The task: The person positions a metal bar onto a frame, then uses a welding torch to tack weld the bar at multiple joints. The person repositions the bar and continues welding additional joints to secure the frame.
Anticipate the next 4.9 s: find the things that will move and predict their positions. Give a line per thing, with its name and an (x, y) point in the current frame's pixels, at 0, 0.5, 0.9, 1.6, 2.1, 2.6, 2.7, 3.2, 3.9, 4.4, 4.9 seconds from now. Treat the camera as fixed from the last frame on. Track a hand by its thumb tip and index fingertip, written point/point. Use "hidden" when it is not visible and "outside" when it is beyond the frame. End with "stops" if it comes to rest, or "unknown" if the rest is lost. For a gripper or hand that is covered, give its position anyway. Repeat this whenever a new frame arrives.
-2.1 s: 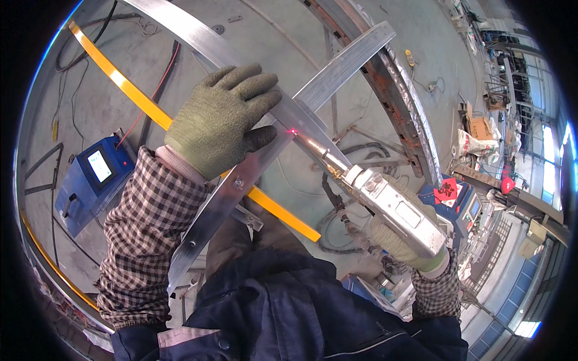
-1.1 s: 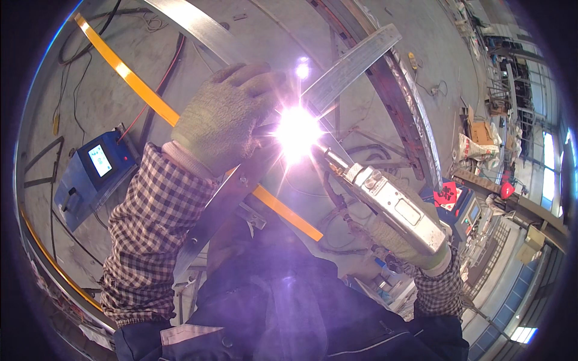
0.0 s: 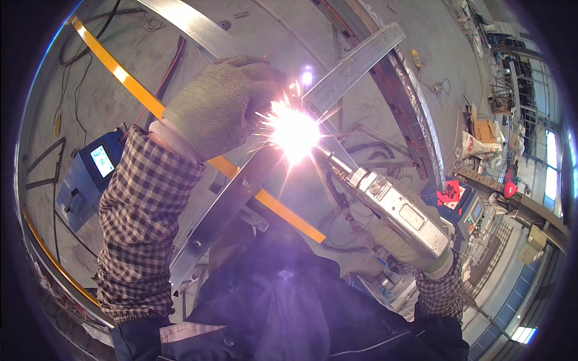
silver handheld laser welding torch: (395, 205) (395, 206) (398, 209) (398, 210) (398, 209) (399, 209) (399, 208) (402, 209) (396, 205) (302, 286) (233, 352)
left hand: (272, 105)/(282, 93) (269, 102)/(280, 93) (269, 105)/(282, 93) (268, 98)/(284, 93) (273, 98)/(284, 94) (275, 99)/(290, 96) (275, 97)/(288, 94) (274, 101)/(288, 92) (182, 238)/(180, 220) (215, 313)/(209, 309) (212, 355)/(204, 352)
right hand: (380, 242)/(384, 198) (384, 243)/(387, 199) (385, 242)/(385, 202) (385, 236)/(385, 193) (385, 234)/(387, 188) (389, 234)/(388, 195) (389, 234)/(388, 196) (391, 241)/(389, 211) (379, 242)/(378, 225) (299, 310)/(285, 275) outside/(224, 341)

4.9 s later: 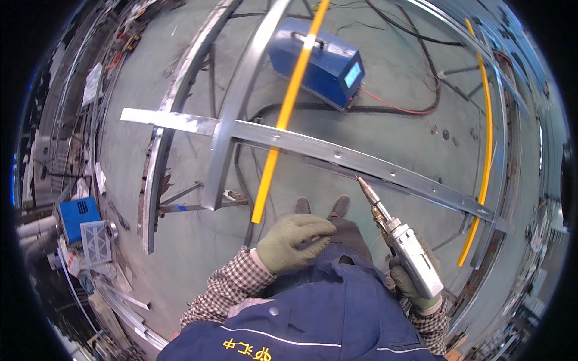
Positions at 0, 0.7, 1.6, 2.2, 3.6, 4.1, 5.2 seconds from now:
silver handheld laser welding torch: (407, 250) (302, 216) (244, 231) (219, 222) (217, 215) (220, 226) (245, 256)
left hand: (325, 241)/(330, 229) (234, 124)/(213, 98) (252, 117)/(257, 81) (254, 133)/(252, 105) (258, 110)/(262, 107) (254, 130)/(261, 107) (260, 67)/(264, 56)
right hand: (391, 273)/(402, 238) (277, 236)/(302, 202) (222, 240)/(258, 216) (201, 224)/(227, 208) (198, 215)/(227, 204) (202, 226)/(235, 211) (226, 255)/(257, 245)

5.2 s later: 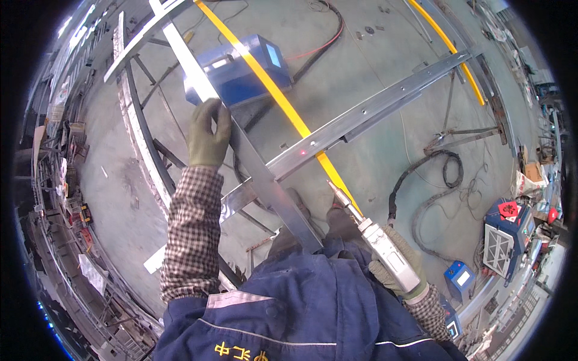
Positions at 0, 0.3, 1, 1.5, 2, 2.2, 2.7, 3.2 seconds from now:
silver handheld laser welding torch: (382, 247) (406, 236) (442, 209) (450, 193) (485, 170) (500, 163) (506, 169) (517, 130)
left hand: (227, 112)/(218, 102) (237, 164)/(219, 155) (234, 144)/(217, 146) (227, 132)/(200, 139) (221, 101)/(195, 103) (331, 65)/(314, 53) (417, 85)/(404, 65) (415, 94)/(400, 76)
right hand: (368, 264)/(382, 231) (395, 253)/(408, 221) (431, 227)/(441, 197) (445, 206)/(446, 182) (477, 182)/(476, 175) (493, 171)/(490, 172) (501, 171)/(497, 173) (514, 133)/(513, 135)

